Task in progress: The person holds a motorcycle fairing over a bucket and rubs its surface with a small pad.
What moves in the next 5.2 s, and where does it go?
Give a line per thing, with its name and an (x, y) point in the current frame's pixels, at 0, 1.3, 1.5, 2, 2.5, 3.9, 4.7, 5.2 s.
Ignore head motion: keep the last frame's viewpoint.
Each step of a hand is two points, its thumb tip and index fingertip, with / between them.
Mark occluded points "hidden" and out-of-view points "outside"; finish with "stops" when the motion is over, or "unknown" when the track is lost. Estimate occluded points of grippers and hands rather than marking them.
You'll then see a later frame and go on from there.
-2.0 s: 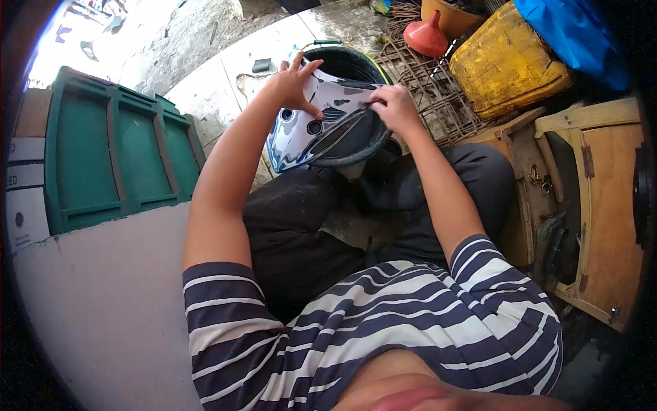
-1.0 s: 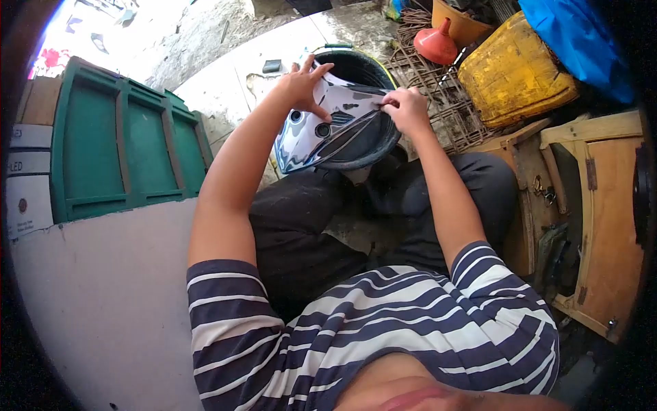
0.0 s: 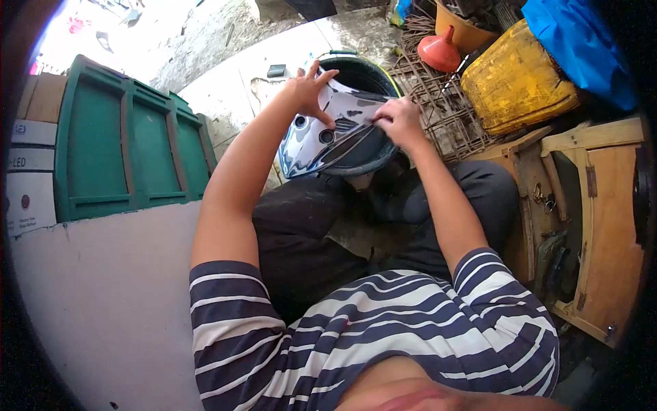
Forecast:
small reddish sanding pad: (374, 120) (372, 122) (373, 121) (389, 111) (378, 119) (379, 115) (358, 132) (381, 116)
left hand: (328, 129)/(336, 71) (328, 128)/(337, 70) (327, 128)/(336, 70) (328, 129)/(338, 68) (328, 129)/(332, 64) (329, 129)/(327, 62) (336, 126)/(325, 77) (337, 125)/(324, 78)
right hand: (377, 121)/(377, 118) (373, 125)/(373, 120) (375, 125)/(376, 119) (387, 114)/(388, 113) (381, 120)/(381, 115) (379, 119)/(383, 114) (361, 134)/(360, 129) (380, 120)/(383, 116)

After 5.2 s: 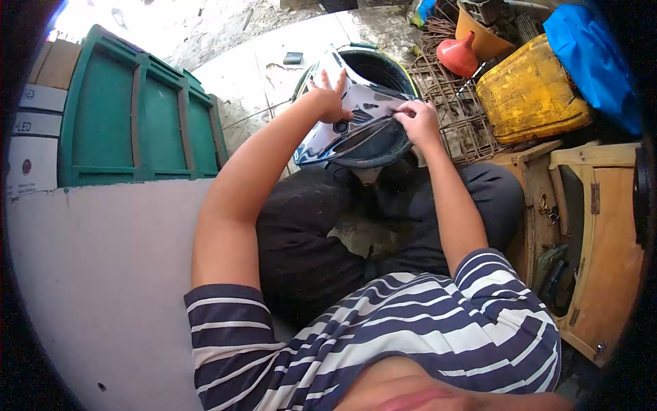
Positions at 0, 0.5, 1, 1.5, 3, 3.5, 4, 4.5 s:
small reddish sanding pad: (396, 112) (384, 118) (394, 114) (383, 116) (389, 130) (406, 120) (384, 130) (391, 127)
right hand: (395, 116)/(399, 112) (384, 121)/(386, 116) (394, 114)/(397, 111) (384, 118)/(386, 115) (388, 117)/(386, 127) (402, 110)/(399, 121) (383, 121)/(383, 130) (391, 117)/(389, 129)

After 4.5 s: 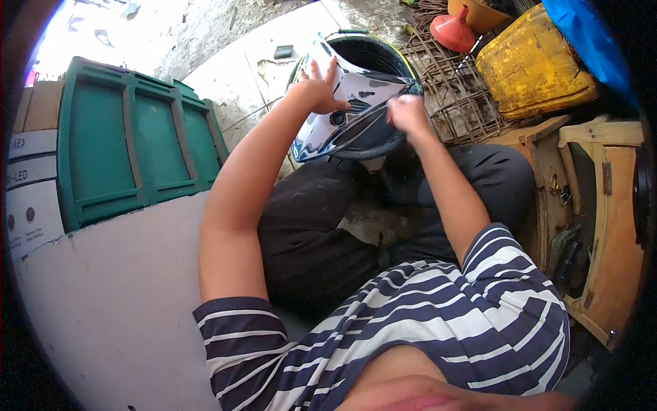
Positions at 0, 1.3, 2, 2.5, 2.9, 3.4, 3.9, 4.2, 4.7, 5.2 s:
small reddish sanding pad: (390, 113) (384, 121) (386, 117) (389, 116) (389, 111) (400, 90) (388, 104) (385, 105) (401, 93) (387, 103)
right hand: (390, 103)/(389, 115) (382, 111)/(385, 121) (383, 109)/(386, 118) (382, 109)/(387, 119) (382, 105)/(391, 114) (400, 99)/(400, 94) (390, 112)/(388, 110) (390, 108)/(388, 108) (399, 103)/(394, 101) (392, 111)/(388, 112)

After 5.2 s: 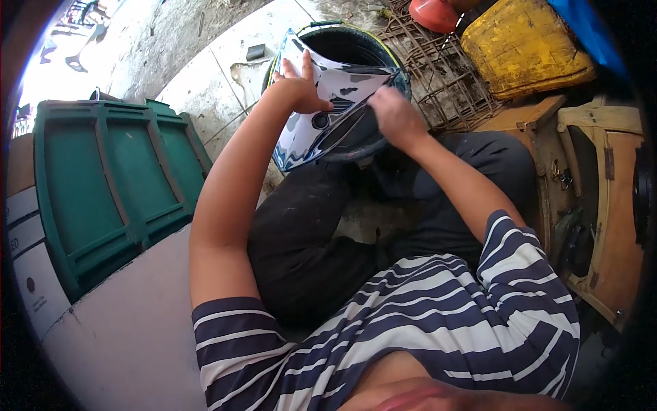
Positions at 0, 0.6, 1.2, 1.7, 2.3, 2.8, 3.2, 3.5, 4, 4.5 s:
small reddish sanding pad: (373, 99) (365, 106) (362, 107) (386, 85) (375, 100) (365, 106) (368, 103) (363, 107) (382, 88) (368, 103)
left hand: (331, 108)/(304, 51) (332, 108)/(304, 50) (331, 109)/(304, 51) (332, 110)/(303, 49) (336, 123)/(304, 51) (335, 123)/(302, 48) unknown
right hand: (379, 106)/(375, 107) (374, 108)/(370, 110) (366, 119)/(361, 118) (384, 94)/(383, 97) (379, 104)/(379, 107) (364, 121)/(367, 125) (369, 113)/(368, 114) (367, 119)/(368, 120) (383, 95)/(384, 98) (373, 109)/(371, 110)

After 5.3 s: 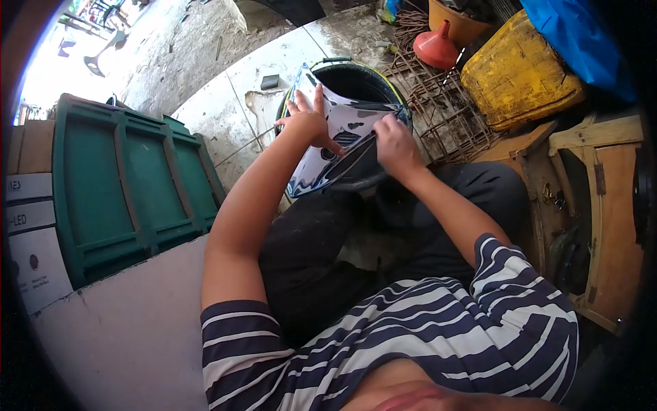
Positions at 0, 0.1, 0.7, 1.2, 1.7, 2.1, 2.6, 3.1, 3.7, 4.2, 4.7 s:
small reddish sanding pad: (377, 126) (365, 137) (363, 139) (372, 126) (367, 132) (377, 123) (364, 134) (377, 120) (370, 125) stops
right hand: (379, 139)/(377, 135) (373, 144)/(370, 139) (371, 147)/(365, 140) (378, 133)/(372, 125) (374, 142)/(368, 135) (382, 131)/(379, 126) (372, 141)/(366, 135) (383, 126)/(379, 122) (375, 130)/(373, 126) stops

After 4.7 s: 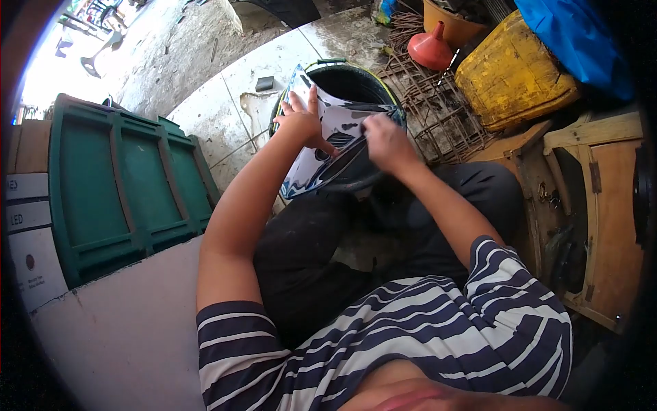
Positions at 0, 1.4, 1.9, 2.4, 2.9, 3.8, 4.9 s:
small reddish sanding pad: (364, 125) (371, 122) (354, 138) (372, 122) (352, 143) (371, 122) (359, 137)
right hand: (369, 132)/(367, 129) (370, 128)/(369, 125) (362, 137)/(359, 133) (374, 127)/(372, 124) (360, 144)/(358, 140) (373, 125)/(372, 122) (363, 139)/(361, 136)

